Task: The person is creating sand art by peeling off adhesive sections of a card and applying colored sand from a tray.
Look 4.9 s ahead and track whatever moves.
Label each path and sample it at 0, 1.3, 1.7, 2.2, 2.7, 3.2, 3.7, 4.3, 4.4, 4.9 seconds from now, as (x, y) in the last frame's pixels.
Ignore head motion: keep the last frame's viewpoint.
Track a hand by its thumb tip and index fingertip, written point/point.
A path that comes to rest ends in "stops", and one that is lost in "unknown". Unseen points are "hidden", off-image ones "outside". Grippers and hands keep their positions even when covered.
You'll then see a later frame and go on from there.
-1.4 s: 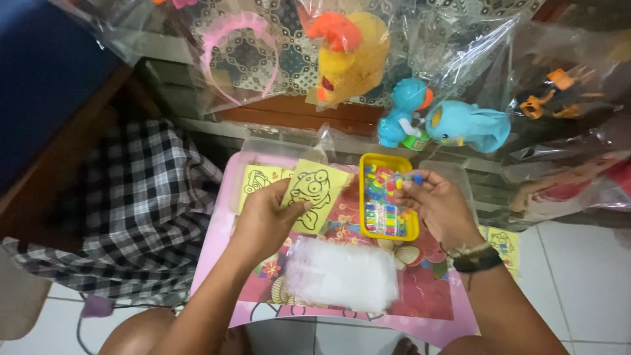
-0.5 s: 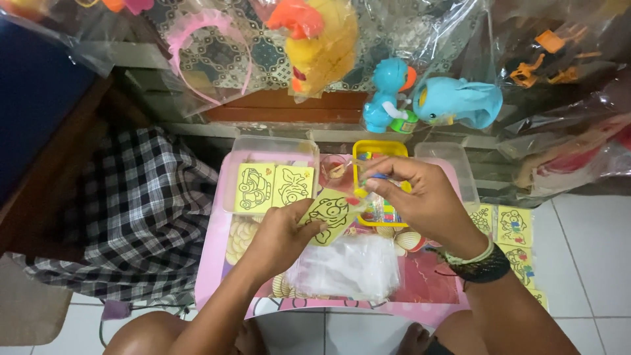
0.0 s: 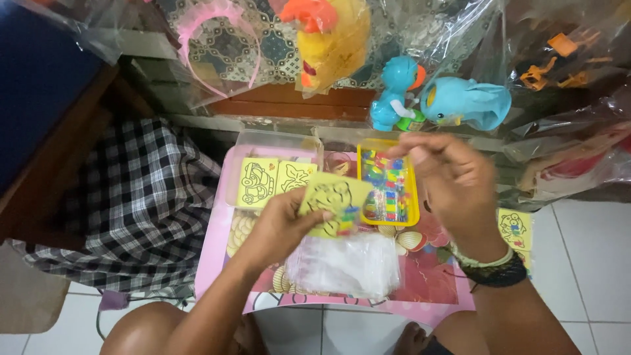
yellow big-eyed fish card in clear sleeve: (333, 204) (249, 142) (248, 140) (281, 161) (327, 204) (325, 206) (332, 212) (327, 209) (328, 210) (318, 220)
bunch of colored sand packets: (347, 219) (262, 161) (262, 159) (290, 175) (337, 214) (331, 216) (340, 221) (345, 226) (346, 225) (338, 228)
thin wooden stick: hidden hidden hidden (382, 142) (376, 170) (380, 166) (359, 185) hidden hidden hidden
left hand: (332, 220)/(329, 212) (247, 159)/(247, 154) (245, 159)/(245, 153) (271, 179)/(273, 165) (312, 216)/(308, 205) (311, 220)/(306, 207) (317, 227)/(314, 217) (322, 224)/(326, 212) (321, 224)/(325, 215) (302, 190)/(319, 196)
right hand: (417, 157)/(406, 143) (359, 143)/(365, 144) (348, 144)/(360, 150) (394, 142)/(390, 144) (406, 168)/(393, 162) (409, 164)/(399, 163) (377, 196)/(369, 197) (367, 190)/(358, 175) (367, 179)/(357, 181) (349, 180)/(337, 189)

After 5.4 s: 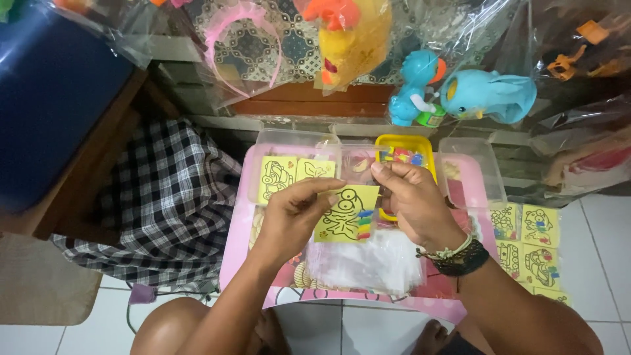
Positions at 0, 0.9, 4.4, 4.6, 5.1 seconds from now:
yellow big-eyed fish card in clear sleeve: (346, 213) (332, 198) (517, 290) stops
bunch of colored sand packets: (365, 225) (360, 206) hidden hidden hidden
left hand: (340, 198)/(348, 182) (309, 195)/(316, 178) unknown
right hand: (379, 165)/(366, 175) (355, 192)/(352, 176) (476, 237)/(480, 240) (508, 217)/(508, 221) (356, 237)/(352, 225)

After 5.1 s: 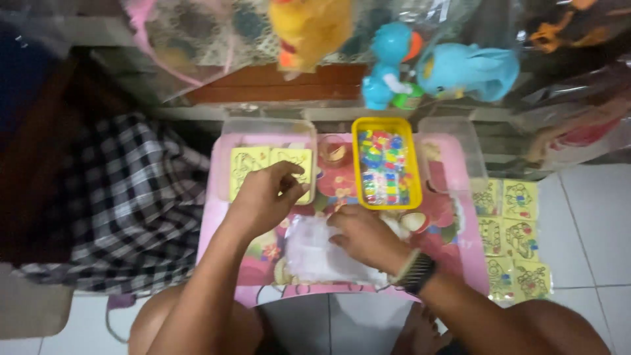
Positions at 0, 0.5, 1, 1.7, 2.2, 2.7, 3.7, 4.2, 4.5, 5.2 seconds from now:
clear plastic sleeve: hidden (326, 247) (316, 226) (351, 224) (361, 231) (351, 233) (364, 248) (289, 193) (220, 171) (202, 171)
left hand: (298, 192)/(300, 176) (270, 182)/(272, 169) (286, 183)/(283, 167) (349, 226)/(353, 222) (358, 233)/(367, 237) (348, 225)/(349, 232) (359, 246)/(365, 230) (279, 198)/(289, 187) (213, 166)/(217, 154) (203, 162)/(211, 153)
right hand: (337, 238)/(332, 225) (328, 230)/(325, 217) (342, 210)/(335, 209) (381, 216)/(374, 191) (379, 212)/(375, 208) (375, 226)/(370, 197) (376, 239)/(388, 242) (327, 187)/(327, 186) (291, 147)/(275, 143) (295, 153)/(288, 147)

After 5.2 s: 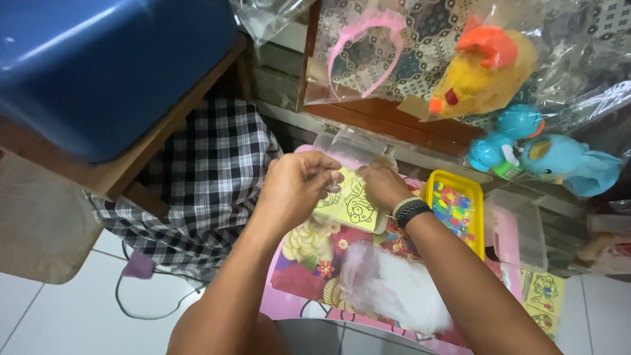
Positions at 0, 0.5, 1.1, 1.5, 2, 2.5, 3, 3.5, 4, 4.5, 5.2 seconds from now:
yellow striped fish card: (360, 204) (362, 204) (538, 213) (497, 246) (500, 250) (489, 253) (488, 261) (459, 279) (435, 308) (434, 303) (409, 262)
clear plastic sleeve: (333, 185) (336, 182) (389, 222) (436, 281) (448, 287) (442, 287) (448, 292) (438, 301) (445, 300) (446, 296) (419, 250)
left hand: (335, 177)/(342, 171) (334, 173)/(340, 165) (391, 218)/(389, 213) (437, 269)/(438, 269) (446, 282)/(451, 273) (439, 292)/(444, 265) (444, 293)/(448, 283) (443, 295)/(439, 297) (445, 286)/(451, 284) (445, 300)/(445, 290) (415, 269)/(407, 256)
right hand: (369, 185)/(362, 177) (373, 199)/(375, 191) (564, 235)/(554, 232) (536, 266)/(526, 269) (534, 268)/(540, 279) (523, 266)/(518, 254) (522, 269)/(519, 242) (500, 277)/(498, 264) (469, 297)/(469, 289) (470, 279)/(473, 288) (470, 238)/(464, 238)

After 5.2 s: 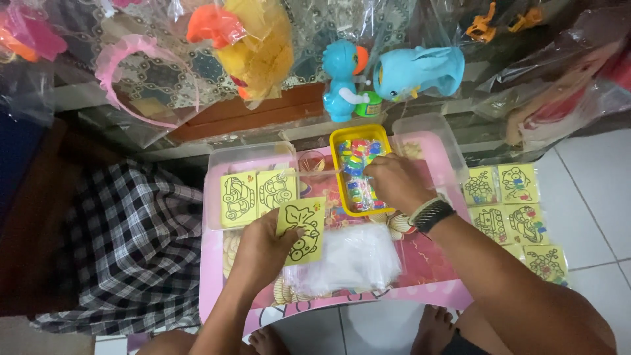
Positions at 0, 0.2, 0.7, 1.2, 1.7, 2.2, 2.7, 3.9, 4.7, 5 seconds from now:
yellow striped fish card: (302, 231) (298, 229) (287, 230) (290, 225) (298, 235) (325, 245) (330, 248) (320, 243) (292, 225) (230, 201)
clear plastic sleeve: (304, 217) (300, 215) (288, 216) (292, 211) (301, 220) (327, 231) (330, 234) (319, 225) (290, 210) (227, 181)
bunch of colored sand packets: hidden hidden hidden (378, 159) (378, 173) (353, 192) (343, 238) (336, 251) (308, 236) (250, 208)
left hand: (302, 236)/(297, 227) (297, 235)/(295, 225) (287, 236)/(286, 227) (290, 232)/(287, 224) (295, 240)/(294, 233) (318, 251)/(315, 244) (329, 253)/(329, 247) (317, 247)/(319, 240) (287, 233)/(287, 229) (233, 211)/(227, 207)
right hand: (374, 177)/(371, 180) (364, 167)/(362, 163) (355, 172)/(356, 162) (387, 147)/(387, 147) (377, 177)/(366, 169) (354, 218)/(345, 213) (342, 213)/(332, 202) (359, 199)/(358, 172) (350, 188)/(341, 186) (333, 173)/(329, 162)

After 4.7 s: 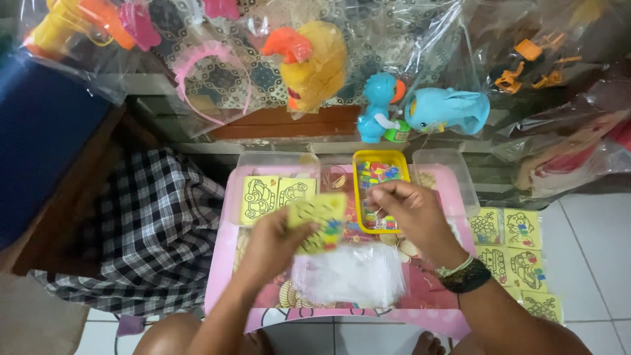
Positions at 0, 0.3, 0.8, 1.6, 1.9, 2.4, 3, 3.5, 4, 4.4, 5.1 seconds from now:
yellow striped fish card: (317, 223) (266, 191) (268, 197) (273, 196) (296, 208) (330, 224) stops
clear plastic sleeve: (317, 209) (267, 174) (272, 176) (275, 176) (304, 193) (338, 206) (341, 211) (332, 210) stops
bunch of colored sand packets: (331, 235) (284, 201) (281, 205) (284, 204) (309, 214) (339, 236) (353, 238) (347, 236) (352, 239) (351, 234) (350, 240)
thin wooden stick: hidden hidden hidden (333, 165) (364, 149) (366, 185) (356, 193) hidden hidden hidden hidden
left hand: (313, 229)/(312, 226) (269, 201)/(262, 197) (263, 206)/(263, 197) (269, 200)/(269, 190) (292, 218)/(293, 205) (327, 232)/(319, 228) (336, 236)/(336, 228) (331, 234)/(330, 224) (331, 235)/(334, 226) (326, 212)/(331, 198) (309, 201)/(296, 157)
right hand: (376, 196)/(366, 194) (354, 183)/(352, 173) (332, 173)/(335, 169) (344, 166)/(340, 163) (391, 151)/(383, 143) (379, 177)/(373, 175) (366, 190)/(353, 189) (377, 201)/(366, 170) (367, 189)/(373, 139) (352, 192)/(348, 195) (357, 184)/(351, 198)

